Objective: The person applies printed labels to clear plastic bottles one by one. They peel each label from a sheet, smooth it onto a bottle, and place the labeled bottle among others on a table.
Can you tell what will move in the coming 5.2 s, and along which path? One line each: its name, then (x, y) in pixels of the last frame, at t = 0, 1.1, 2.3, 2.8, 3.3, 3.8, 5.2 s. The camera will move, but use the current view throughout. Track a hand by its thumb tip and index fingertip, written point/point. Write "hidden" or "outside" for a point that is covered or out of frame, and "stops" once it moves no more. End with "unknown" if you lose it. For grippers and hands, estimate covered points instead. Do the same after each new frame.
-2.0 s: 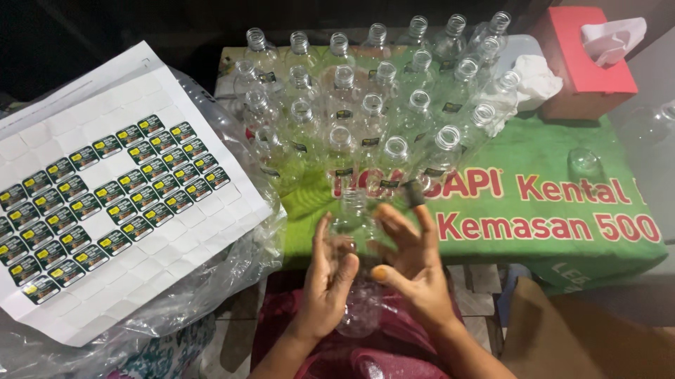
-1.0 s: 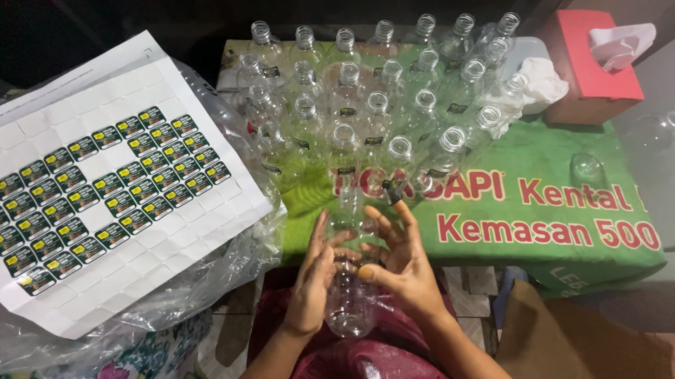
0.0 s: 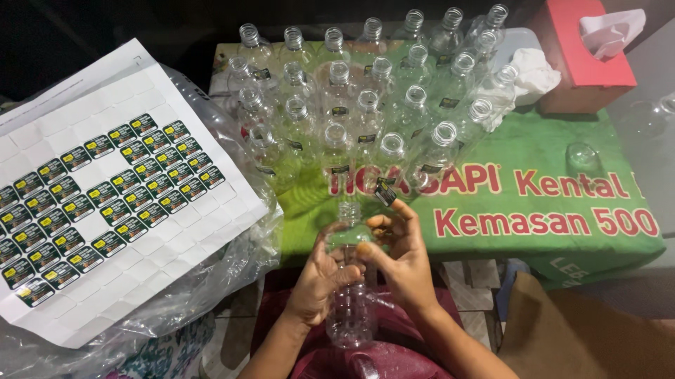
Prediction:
clear plastic bottle: (351, 276) (350, 268) (349, 267) (349, 267) (346, 264) stops
small black and yellow label: (385, 193) (359, 272) (357, 272) (357, 270) (355, 268) (349, 262) (340, 254)
left hand: (357, 271)/(347, 223) (332, 252)/(332, 217) (339, 261)/(330, 218) (342, 261)/(329, 219) (341, 259)/(324, 219) (331, 252)/(316, 214) (320, 250)/(320, 212)
right hand: (365, 247)/(388, 202) (377, 275)/(370, 279) (375, 274)/(369, 280) (374, 274)/(367, 279) (380, 269)/(373, 284) (392, 267)/(373, 265) (363, 293)/(370, 231)

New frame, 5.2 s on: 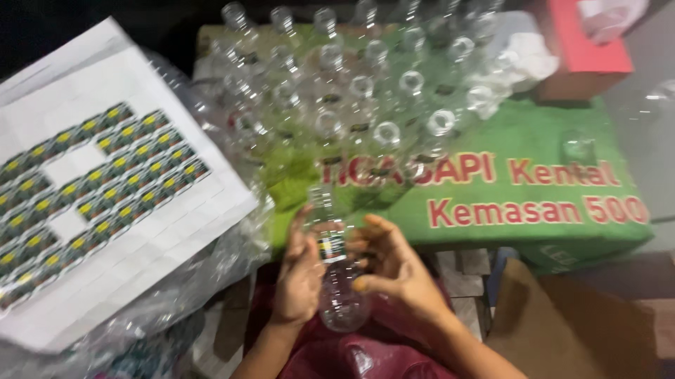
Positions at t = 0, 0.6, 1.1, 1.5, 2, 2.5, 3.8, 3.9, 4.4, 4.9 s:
clear plastic bottle: (335, 258) (465, 190) (493, 141) (492, 132) (492, 130) (497, 127) stops
small black and yellow label: (332, 247) (456, 201) (493, 146) (496, 134) stops
clear plastic bottle: (620, 123) (620, 123) (620, 123) (620, 123) (620, 123) (620, 123) (605, 129) (597, 135) (517, 188) (348, 209)
left hand: (311, 244)/(311, 203) (407, 235)/(407, 197) (450, 232)/(449, 191) (459, 228)/(457, 185) (452, 224)/(451, 185) (489, 225)/(496, 193) (556, 166)/(572, 126) (550, 171)/(565, 133) (472, 229)/(476, 191) (329, 251)/(318, 217)
right hand: (357, 287)/(363, 222) (434, 205)/(480, 178) (469, 152)/(513, 139) (469, 144)/(513, 131) (463, 161)/(519, 142) (513, 193)/(551, 183) (569, 139)/(617, 125) (560, 148)/(606, 133) (482, 201)/(518, 180) (332, 234)/(347, 196)

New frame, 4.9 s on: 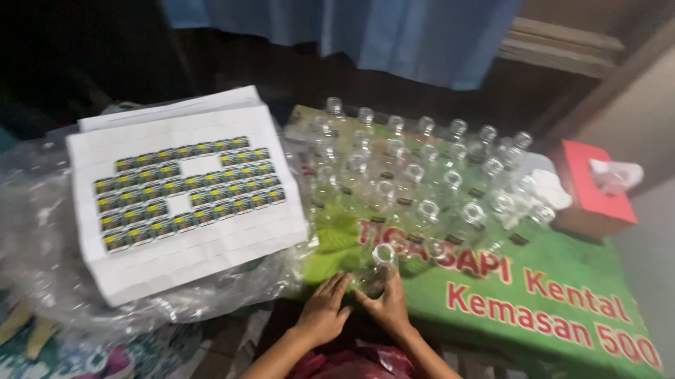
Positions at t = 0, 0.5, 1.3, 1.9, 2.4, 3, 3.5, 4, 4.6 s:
clear plastic bottle: (377, 273) (363, 267) (368, 257) stops
white sheets of printed labels: (190, 196) (190, 196) (196, 203) (187, 206) stops
left hand: (349, 308)/(347, 274) (336, 311)/(327, 276) (273, 243)/(270, 236) (273, 235)/(267, 225) (272, 231)/(268, 212) (271, 229)/(275, 208) (269, 223)/(275, 211) stops
right hand: (357, 291)/(378, 261) (345, 295)/(365, 269) (295, 213)/(301, 201) (286, 221)/(283, 214) (289, 219)/(282, 211) (291, 216)/(282, 215) stops

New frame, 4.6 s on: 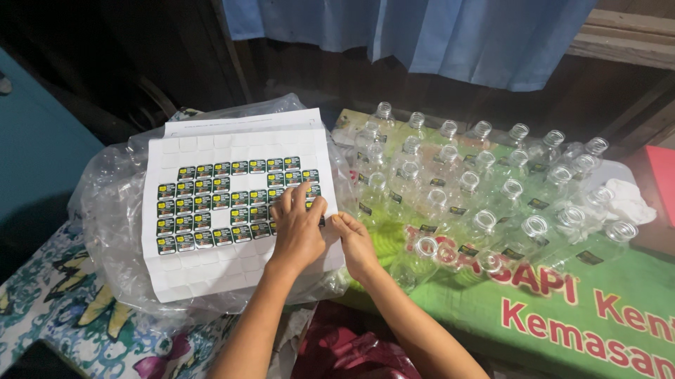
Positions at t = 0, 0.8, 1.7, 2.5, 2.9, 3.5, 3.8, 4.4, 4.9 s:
left hand: (320, 224)/(322, 211) (317, 229)/(323, 212) (317, 228)/(327, 209) (317, 229)/(328, 211) (320, 233)/(326, 216) (316, 228)/(327, 214) (314, 229)/(321, 220) (317, 224)/(323, 215) (317, 224)/(315, 224)

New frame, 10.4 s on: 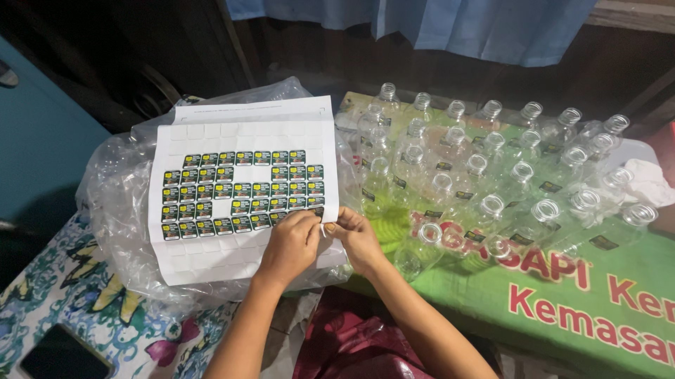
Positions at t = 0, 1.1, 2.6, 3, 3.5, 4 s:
white sheets of printed labels: (244, 192) (244, 191) (259, 212) (253, 227) (251, 233) (260, 227)
left hand: (317, 225)/(318, 222) (318, 224)/(318, 221) (161, 282)/(210, 247) (186, 289)/(207, 252) (187, 295)/(209, 257) (194, 265)/(216, 243)
right hand: (326, 226)/(323, 217) (326, 225)/(323, 218) (288, 229)/(278, 219) (265, 256)/(250, 238) (280, 255)/(271, 233) (291, 249)/(285, 232)

